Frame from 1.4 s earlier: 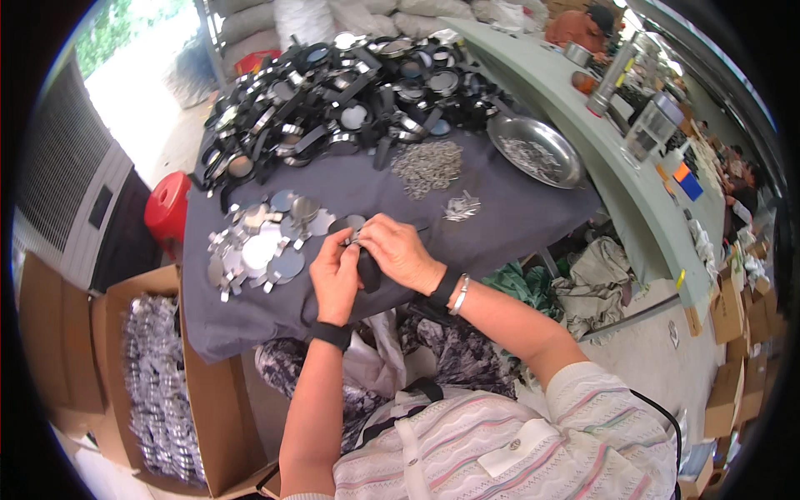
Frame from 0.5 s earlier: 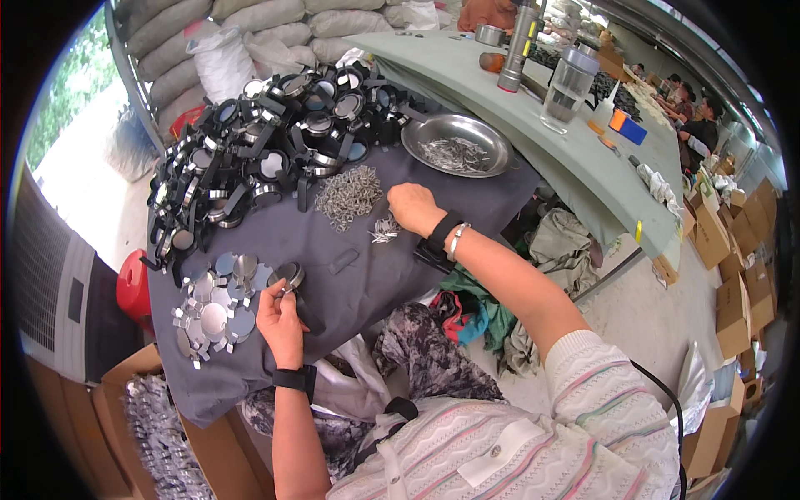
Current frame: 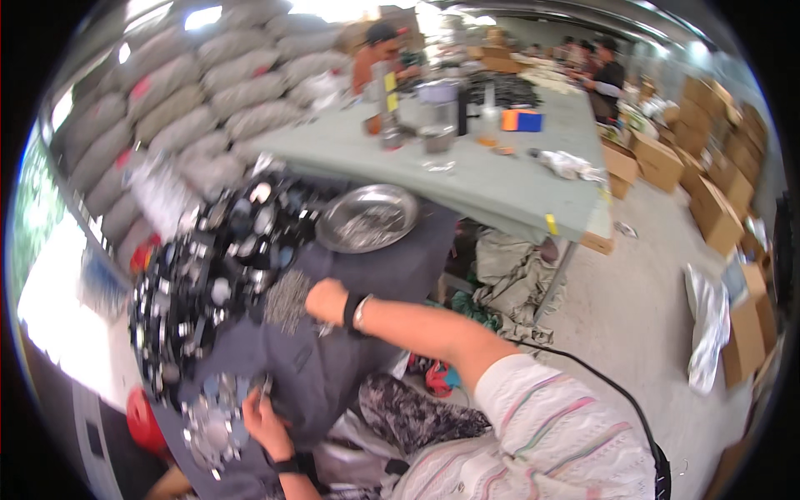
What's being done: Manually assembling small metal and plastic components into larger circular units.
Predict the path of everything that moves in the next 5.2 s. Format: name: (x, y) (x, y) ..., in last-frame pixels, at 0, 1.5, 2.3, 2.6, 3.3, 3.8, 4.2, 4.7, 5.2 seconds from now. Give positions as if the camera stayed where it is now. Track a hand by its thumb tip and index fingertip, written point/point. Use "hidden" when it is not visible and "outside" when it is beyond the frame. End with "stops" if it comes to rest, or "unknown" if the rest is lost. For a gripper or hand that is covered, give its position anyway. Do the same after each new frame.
round metal lid unit with black handle: (262, 387) (271, 376) (261, 402) (261, 390) (271, 388) (268, 397) (267, 396) (151, 216) hidden
small flat black plastic tool: hidden hidden hidden hidden (285, 373) (260, 395) (279, 381) (303, 363) (305, 364)
thin metal pin: hidden (269, 379) (259, 398) hidden hidden hidden hidden hidden hidden
left hand: (263, 396)/(261, 388) (267, 387)/(266, 379) (257, 403)/(255, 394) (259, 397)/(255, 395) (266, 400)/(265, 402) (272, 406)/(269, 407) (277, 403)/(266, 406) (148, 256)/(148, 261) outside
right hand: (322, 307)/(324, 305) (273, 375)/(278, 382) (266, 402)/(266, 389) (266, 371)/(268, 365) (306, 369)/(295, 361) (278, 397)/(270, 388) (271, 397)/(266, 386) (308, 367)/(310, 358) (312, 364)/(311, 357)

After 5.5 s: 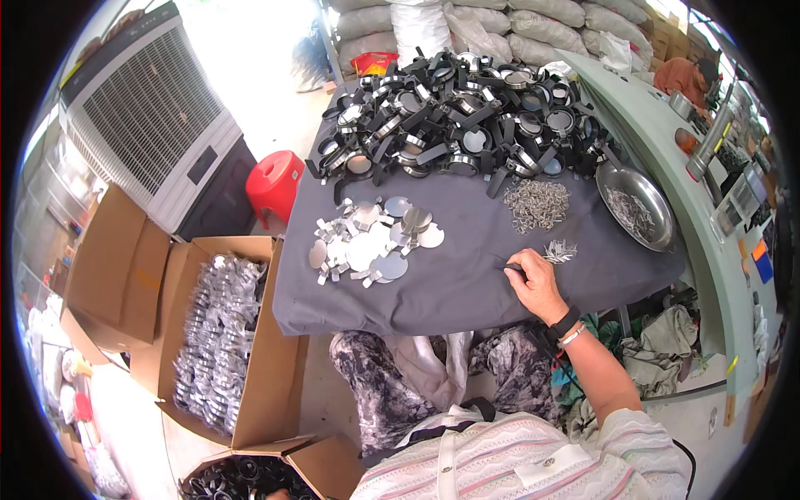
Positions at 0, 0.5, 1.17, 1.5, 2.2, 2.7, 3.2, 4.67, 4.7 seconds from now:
metal-banded ring with black handle: hidden hidden (248, 465) (353, 391) (423, 280) (452, 260) stops
left hand: (291, 482)/(288, 481) (368, 467)/(363, 467) (241, 466)/(248, 471) (332, 383)/(323, 390) (417, 306)/(424, 310) (461, 280)/(455, 258) (470, 288)/(459, 265) (455, 284)/(429, 241) (455, 286)/(428, 242)
right hand: (511, 272)/(516, 267) (509, 271)/(513, 264) (514, 256)/(516, 237) (462, 308)/(440, 295) (460, 326)/(469, 318) (470, 267)/(469, 269) (357, 203)/(353, 198) (468, 246)/(471, 241) (465, 250)/(469, 245)

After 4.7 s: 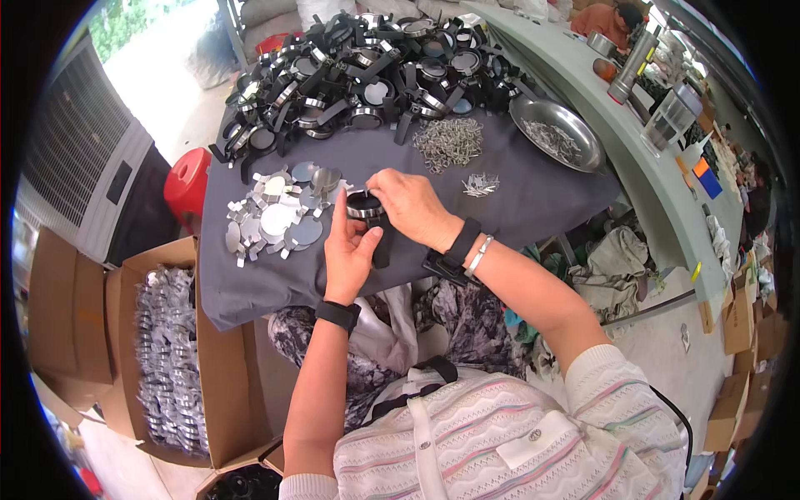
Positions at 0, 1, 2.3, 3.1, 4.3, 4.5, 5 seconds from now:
left hand: (378, 232)/(342, 193) (372, 225)/(363, 199) (356, 208)/(362, 199) (363, 207)/(366, 198) stops
right hand: (381, 192)/(384, 186) (370, 222)/(369, 212) (452, 180)/(456, 177) (456, 152)/(451, 148) (417, 167)/(422, 164) (407, 172)/(410, 171) (419, 169)/(418, 167)

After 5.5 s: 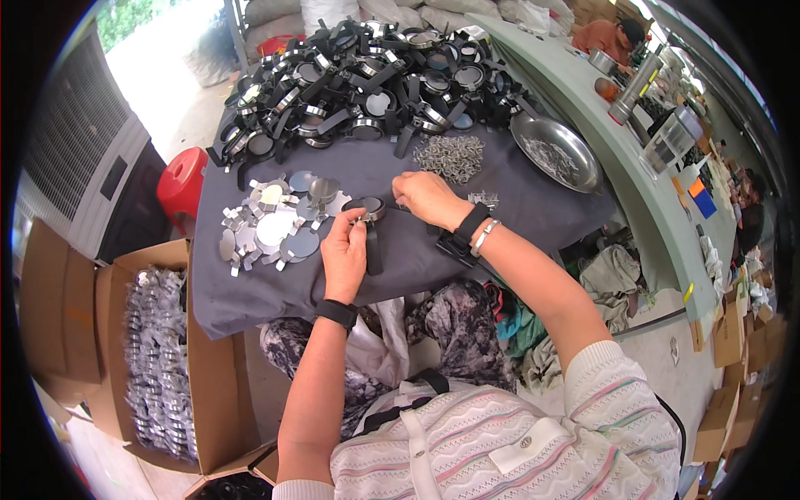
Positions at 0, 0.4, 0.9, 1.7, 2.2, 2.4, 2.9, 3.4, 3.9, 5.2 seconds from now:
small metal spring: hidden (393, 222) (384, 222) (368, 222) (362, 221) (359, 221) (359, 222) (358, 223) (362, 219) (352, 223)
thin metal pin: hidden hidden hidden hidden hidden hidden hidden (450, 199) (372, 216) (364, 217)
right hand: (400, 200)/(400, 196) (399, 215)/(401, 211) (408, 227)/(407, 224) (376, 220)/(379, 217) (383, 220)/(385, 218) (444, 204)/(446, 202) (460, 204)/(460, 202) (455, 198)/(450, 194) (379, 220)/(375, 214) (370, 216)/(368, 206)

